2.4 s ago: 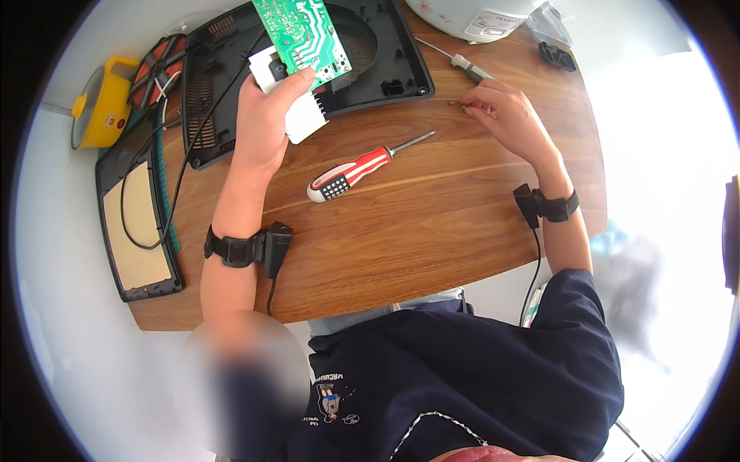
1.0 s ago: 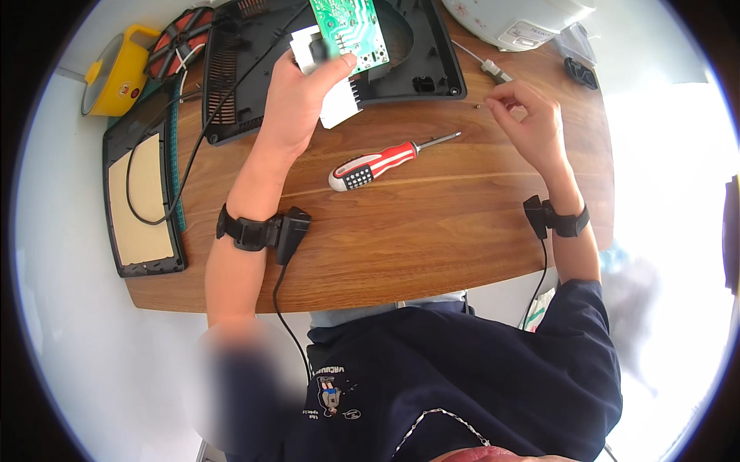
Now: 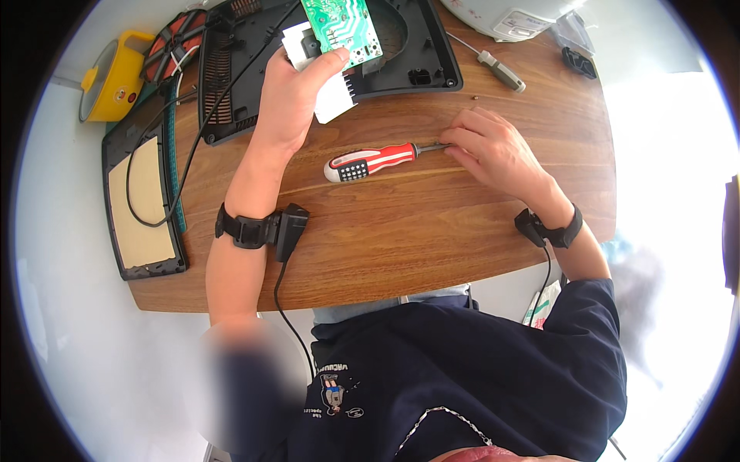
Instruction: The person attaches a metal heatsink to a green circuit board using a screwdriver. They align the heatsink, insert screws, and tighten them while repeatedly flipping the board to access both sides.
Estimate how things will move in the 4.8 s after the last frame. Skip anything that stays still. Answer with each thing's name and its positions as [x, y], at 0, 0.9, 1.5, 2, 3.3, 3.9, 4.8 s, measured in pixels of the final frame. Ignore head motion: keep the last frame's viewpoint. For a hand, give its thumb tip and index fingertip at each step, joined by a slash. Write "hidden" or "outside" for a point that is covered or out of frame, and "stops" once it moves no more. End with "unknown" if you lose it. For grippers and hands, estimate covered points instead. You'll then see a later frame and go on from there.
green circuit board with metal heatsink: [335, 39] [335, 39] [334, 39] [336, 39] [337, 42] [330, 30] outside
left hand: [343, 53]/[350, 39] [343, 53]/[349, 40] [345, 52]/[351, 39] [349, 53]/[352, 39] [348, 53]/[352, 40] [343, 47]/[350, 34] outside
right hand: [453, 152]/[452, 142] [448, 147]/[446, 139] [447, 140]/[442, 129] [462, 146]/[444, 136] [459, 123]/[463, 118] [408, 32]/[389, 33] [436, 34]/outside

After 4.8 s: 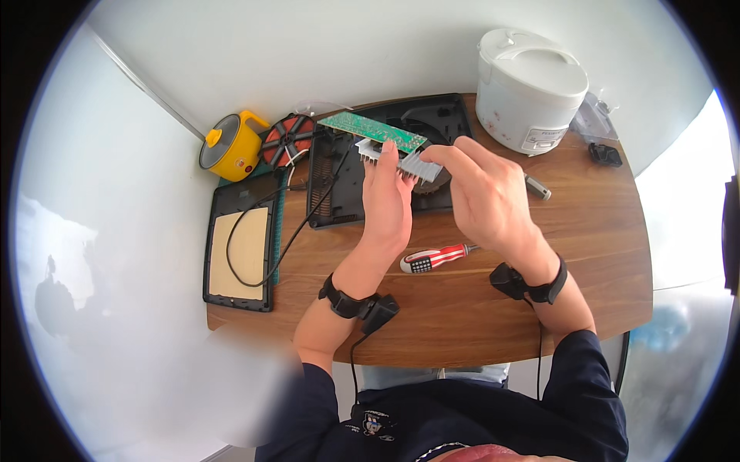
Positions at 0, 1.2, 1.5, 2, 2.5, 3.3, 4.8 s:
green circuit board with metal heatsink: [382, 139] [407, 133] [409, 137] [397, 162] [399, 166] [400, 168] [411, 156]
left hand: [381, 144]/[400, 137] [410, 161]/[402, 153] [410, 162]/[420, 155] [405, 163]/[404, 146] [403, 162]/[404, 148] [408, 164]/[407, 149] [402, 166]/[431, 177]
right hand: [460, 175]/[436, 156] [476, 126]/[468, 120] [484, 121]/[471, 118] [471, 135]/[456, 136] [475, 123]/[473, 117] [456, 141]/[459, 130] [453, 147]/[453, 140]

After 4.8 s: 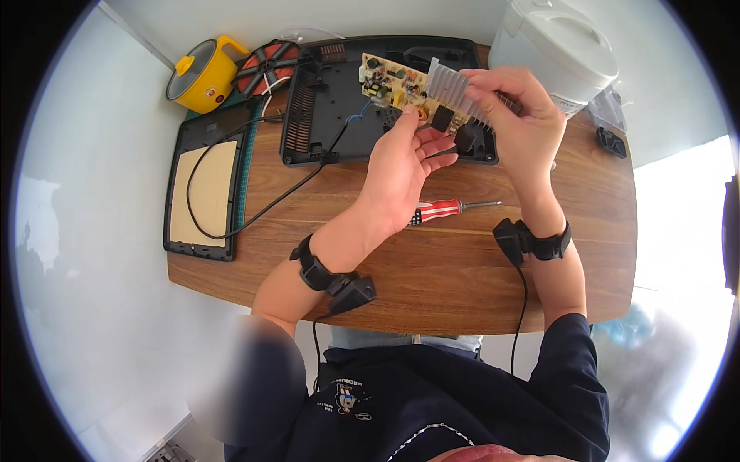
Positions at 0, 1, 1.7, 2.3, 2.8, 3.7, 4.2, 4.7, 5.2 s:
green circuit board with metal heatsink: [419, 92] [396, 98] [398, 102] [400, 102] [400, 101] [401, 104] [400, 104] [395, 103] [393, 102]
left hand: [405, 101]/[435, 121] [384, 91]/[420, 78] [392, 98]/[426, 93] [402, 100]/[429, 99] [403, 101]/[429, 101] [405, 102]/[428, 103] [404, 102]/[427, 102] [392, 97]/[417, 98] [392, 97]/[416, 94]
right hand: [472, 90]/[474, 83] [435, 126]/[432, 118] [430, 137]/[429, 128] [443, 145]/[436, 136] [435, 142]/[437, 137] [431, 142]/[436, 140] [430, 140]/[435, 137] [427, 134]/[427, 130] [433, 134]/[425, 131]

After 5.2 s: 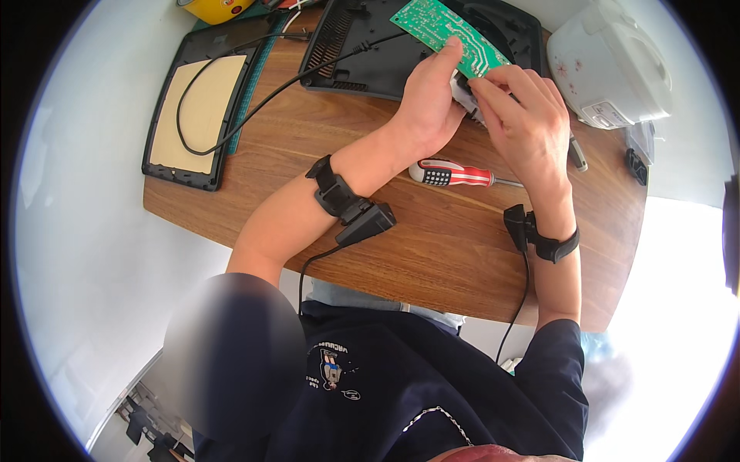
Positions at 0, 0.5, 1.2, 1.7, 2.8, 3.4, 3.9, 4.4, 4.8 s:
green circuit board with metal heatsink: [451, 47] [452, 49] [452, 51] [456, 59] [463, 60] stops
stars-and-stripes screwdriver: [460, 174] [460, 174] [460, 174] [455, 176] [537, 39] [537, 42] stops
left hand: [452, 41]/[479, 48] [448, 39]/[478, 48] [448, 37]/[476, 45] [439, 36]/[471, 41] [456, 41]/[485, 51] [469, 82]/[488, 62] stops
right hand: [487, 94]/[482, 88] [484, 92]/[479, 82] [496, 88]/[494, 74] [450, 185]/[442, 171] unknown

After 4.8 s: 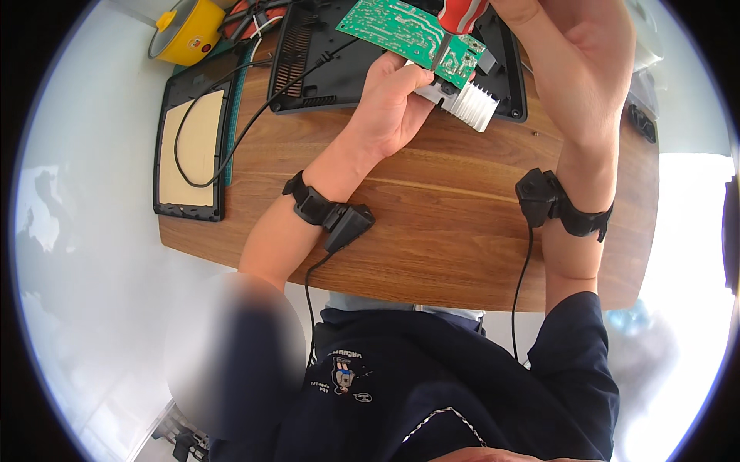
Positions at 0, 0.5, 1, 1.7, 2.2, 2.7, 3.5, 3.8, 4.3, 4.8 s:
stars-and-stripes screwdriver: [460, 13] [458, 14] [461, 9] [468, 1] [480, 7] [465, 9] [488, 8] [487, 15] [476, 18] [482, 22]
left hand: [431, 73]/[450, 45] [430, 74]/[447, 43] [432, 79]/[455, 44] [435, 81]/[456, 43] [432, 82]/[457, 44] [426, 81]/[454, 45] [422, 49]/[456, 38] [424, 42]/[456, 37] stops

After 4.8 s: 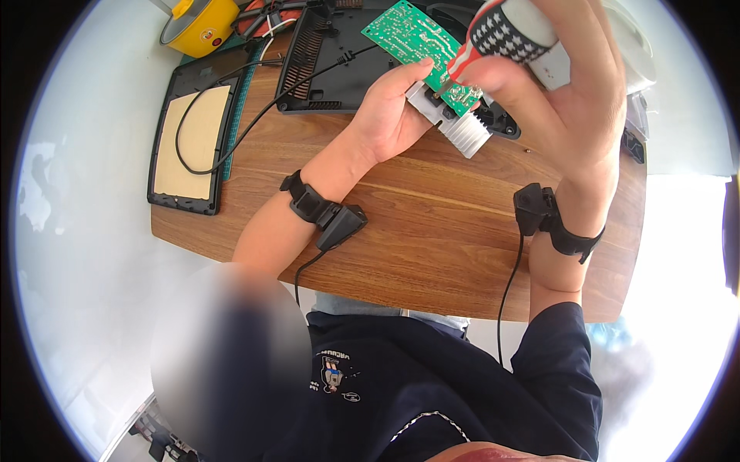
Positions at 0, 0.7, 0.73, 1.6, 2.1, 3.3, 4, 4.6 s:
left hand: [427, 58]/[460, 56] [439, 76]/[460, 58] [439, 76]/[461, 58] [431, 76]/[449, 58] [432, 77]/[454, 60] [438, 76]/[460, 60] [430, 76]/[452, 60] [437, 76]/[460, 63]
right hand: [514, 47]/outside [484, 50]/outside [485, 49]/outside [493, 44]/outside [504, 50]/outside [463, 42]/outside [464, 58]/outside [465, 13]/outside

